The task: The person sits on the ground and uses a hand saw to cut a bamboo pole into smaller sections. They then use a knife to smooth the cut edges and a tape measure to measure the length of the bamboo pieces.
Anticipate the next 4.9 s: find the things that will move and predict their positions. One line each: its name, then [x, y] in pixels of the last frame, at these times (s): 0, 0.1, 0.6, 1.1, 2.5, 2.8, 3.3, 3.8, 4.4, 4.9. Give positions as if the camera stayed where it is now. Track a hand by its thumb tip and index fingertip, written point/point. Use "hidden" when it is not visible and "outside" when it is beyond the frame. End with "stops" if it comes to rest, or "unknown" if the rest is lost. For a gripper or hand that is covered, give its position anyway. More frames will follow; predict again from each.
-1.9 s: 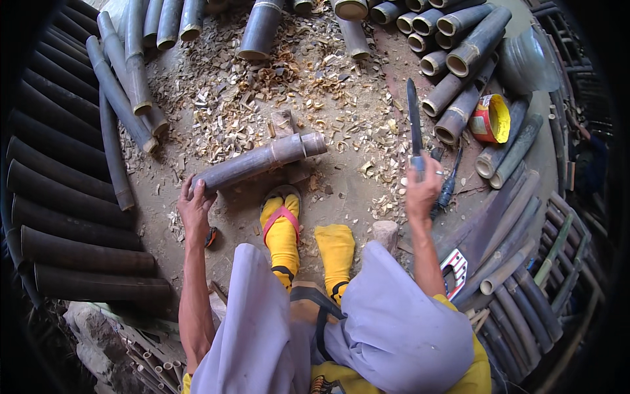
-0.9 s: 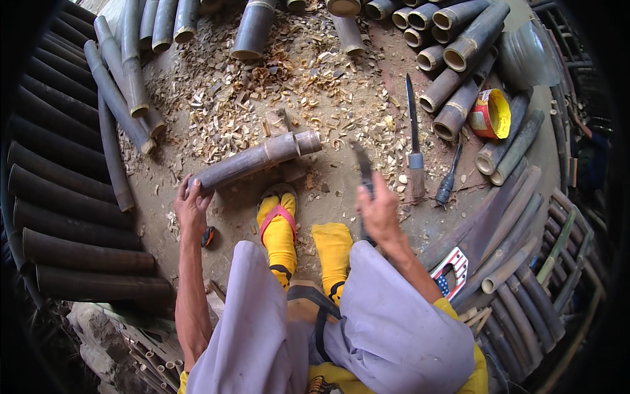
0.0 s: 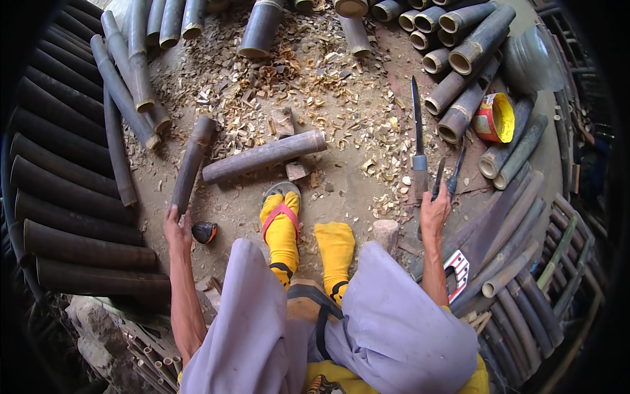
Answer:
thick dark bamboo tube: [265, 156] [265, 156] [265, 157] [272, 149] [306, 147] [306, 147] [300, 144] [302, 142] [308, 143] [308, 144]
hand saw with flag-patterned handle: [472, 248] [472, 248] [472, 248] [472, 248] [480, 253] [479, 253] [499, 254] [456, 224] [396, 210] [377, 200]
small wooden support block: [289, 143] [289, 143] [289, 143] [298, 148] [307, 111] stops
left hand: [175, 205]/[170, 203] [186, 209]/[169, 206] [267, 170]/[272, 140] [271, 163]/[270, 134] [276, 126]/[284, 94] [287, 137]/[299, 103] [331, 143]/[328, 127] [331, 148]/[329, 130] [342, 135]/[331, 129] [340, 138]/[330, 133]
right hand: [430, 191]/[446, 176] [435, 191]/[451, 177] [432, 186]/[445, 176] [299, 173]/[316, 151] [442, 273]/[455, 261] [431, 285]/[446, 271] [462, 289]/[470, 289] [421, 288]/[437, 274] [376, 266]/[390, 245] [372, 262]/[383, 240]

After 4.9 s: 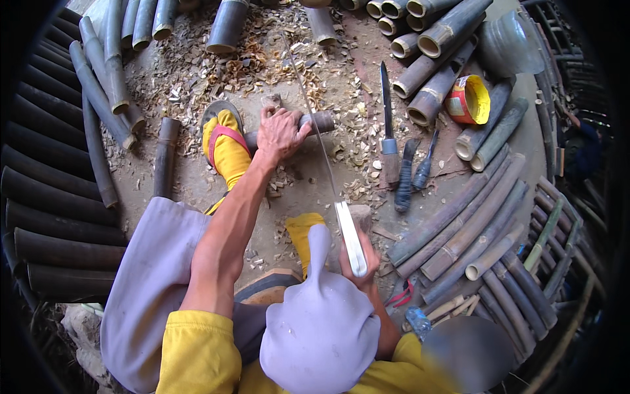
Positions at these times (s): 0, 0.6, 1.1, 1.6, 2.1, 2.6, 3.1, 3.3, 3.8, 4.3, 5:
hand saw with flag-patterned handle: [332, 180] [324, 165] [321, 155] [326, 160] [327, 162] [324, 160] [324, 158] [340, 220] [343, 223] [341, 217] [324, 145]
left hand: [307, 125]/[297, 122] [305, 135]/[296, 122] [297, 127]/[294, 122] [297, 129]/[297, 125] [298, 128]/[298, 123] [294, 126]/[294, 121] [294, 132]/[294, 127] [293, 127]/[294, 121] [297, 126]/[298, 120] [299, 134]/[299, 124] [298, 122]/[296, 112]
right hand: [345, 248]/[354, 225] [335, 232]/[344, 207] [332, 219]/[339, 198] [339, 224]/[344, 208] [340, 231]/[347, 210] [337, 230]/[346, 206] [335, 230]/[344, 206] [352, 292]/[362, 272] [351, 290]/[362, 274] [348, 281]/[359, 264] [328, 208]/[336, 190]

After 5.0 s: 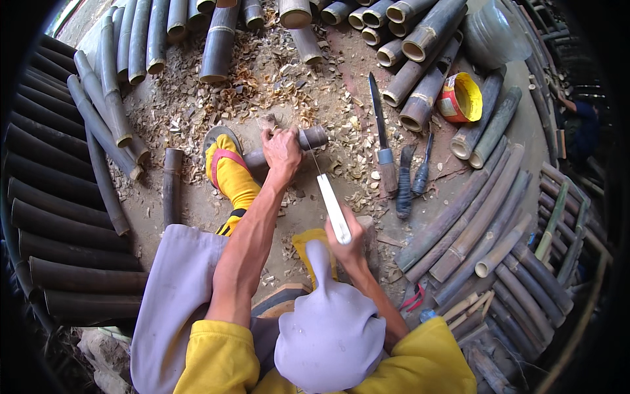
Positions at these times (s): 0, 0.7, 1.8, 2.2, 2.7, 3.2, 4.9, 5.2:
thick dark bamboo tube: [272, 152] [270, 148] [267, 146] [269, 150] [266, 146] [270, 148] [263, 151] [258, 149]
hand saw with flag-patterned handle: [317, 164] [322, 158] [349, 235] [341, 231] [356, 239] [323, 182] [348, 177] [475, 238]
left hand: [294, 142]/[291, 132] [292, 143]/[291, 136] [291, 143]/[289, 133] [290, 142]/[291, 136] [287, 138]/[289, 131] [291, 140]/[291, 133] [294, 147]/[293, 136] [301, 148]/[294, 119]
right hand: [330, 223]/[336, 204] [331, 222]/[342, 193] [364, 290]/[370, 272] [364, 290]/[369, 272] [366, 286]/[372, 264] [336, 215]/[340, 193] [358, 221]/[365, 202] [447, 273]/[460, 264]

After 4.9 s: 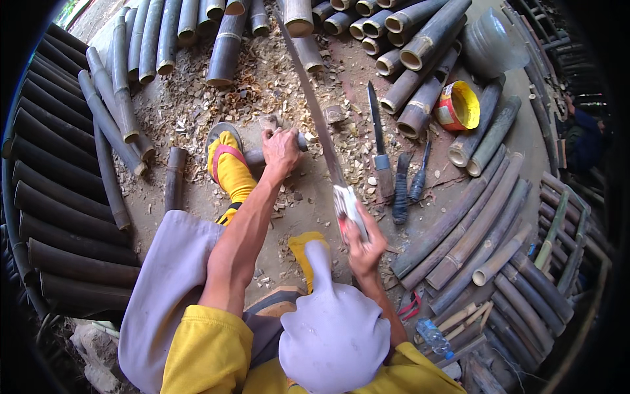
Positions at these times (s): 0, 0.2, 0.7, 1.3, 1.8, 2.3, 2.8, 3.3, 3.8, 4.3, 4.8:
thick dark bamboo tube: [264, 155] [259, 152] [260, 156] [260, 156] [260, 156] [260, 156] [260, 156] [260, 156] [263, 158] [192, 141] [192, 141]
hand saw with flag-patterned handle: [333, 163] [462, 224] [482, 256] [471, 264] stops
small wooden support block: [271, 125] [271, 125] [271, 125] [271, 125] [271, 125] [271, 125] [271, 125] [271, 125] [271, 125] [284, 147] [292, 169]
pale wooden plank: hidden hidden hidden hidden hidden [206, 313] [206, 313] [207, 313] [187, 312] [244, 190] [259, 181]
left hand: [294, 152]/[294, 141] [301, 153]/[295, 125] [208, 129]/[217, 110] [237, 238]/[239, 223] [235, 239]/[235, 228] [233, 252]/[228, 239] [187, 330]/[175, 336] [230, 307]/[206, 303] [217, 315]/[184, 303] [264, 198]/[251, 155] [278, 175]/[257, 138]
right hand: [353, 223]/[360, 204] [442, 278]/[456, 269] [455, 283]/[470, 275] [341, 123]/[337, 105] [505, 50]/[512, 37] outside [325, 199]/[316, 179] [337, 208]/[328, 192] [309, 149]/[316, 128] [286, 184]/[300, 162] [336, 185]/[347, 168]

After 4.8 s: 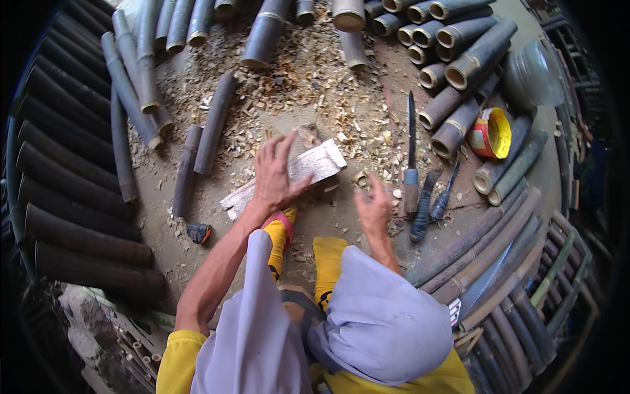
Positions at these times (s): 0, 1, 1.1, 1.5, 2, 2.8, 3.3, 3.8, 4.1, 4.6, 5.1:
thick dark bamboo tube: [216, 123] [197, 122] [173, 151] [235, 163] [261, 156] [264, 169] [270, 179] [270, 167] [244, 165] [246, 175] [251, 180]
long machete with wooden handle: [411, 157] [451, 196] [433, 206] [411, 194] [334, 137] [337, 139] [346, 134] [319, 157] [330, 131] [333, 130] [311, 156]
pale wooden plank: [283, 178] [299, 168] stops
left hand: [302, 173]/[288, 131] [170, 115]/[156, 107] [138, 114]/[139, 104] [199, 104]/[193, 101] [222, 119]/[218, 116] [238, 151]/[221, 131] [249, 175]/[232, 146] [244, 165]/[230, 136] [207, 150]/[197, 133] [211, 171]/[194, 150] [219, 189]/[202, 157]
right hand: [360, 193]/[374, 177] [409, 241]/[424, 234] [405, 252]/[419, 243] [391, 242]/[408, 228] [321, 211]/[345, 193] [324, 204]/[341, 193] [326, 204]/[340, 195] [322, 204]/[334, 197] [322, 204]/[340, 189] [313, 199]/[331, 186] [311, 199]/[327, 190]

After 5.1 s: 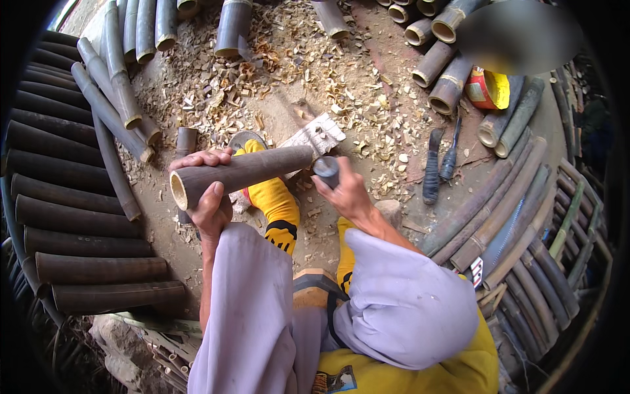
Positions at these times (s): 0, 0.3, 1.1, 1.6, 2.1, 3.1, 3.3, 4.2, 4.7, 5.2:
thick dark bamboo tube: [246, 170] [239, 177] [242, 163] [243, 175] [240, 169] [245, 178] [250, 177] [249, 182] [250, 190] [256, 194]
long machete with wooden handle: [305, 133] [309, 108] [298, 128] [305, 123] [308, 112] [315, 104] [298, 133] [307, 122] [313, 106] [301, 143]
left hand: [216, 187]/[192, 159] [216, 201]/[199, 164] [222, 167]/[198, 141] [219, 199]/[194, 164] [214, 202]/[185, 162] [214, 213]/[186, 178] [224, 212]/[195, 179] [221, 215]/[197, 186] [215, 228]/[207, 207] [229, 243]/[220, 219]

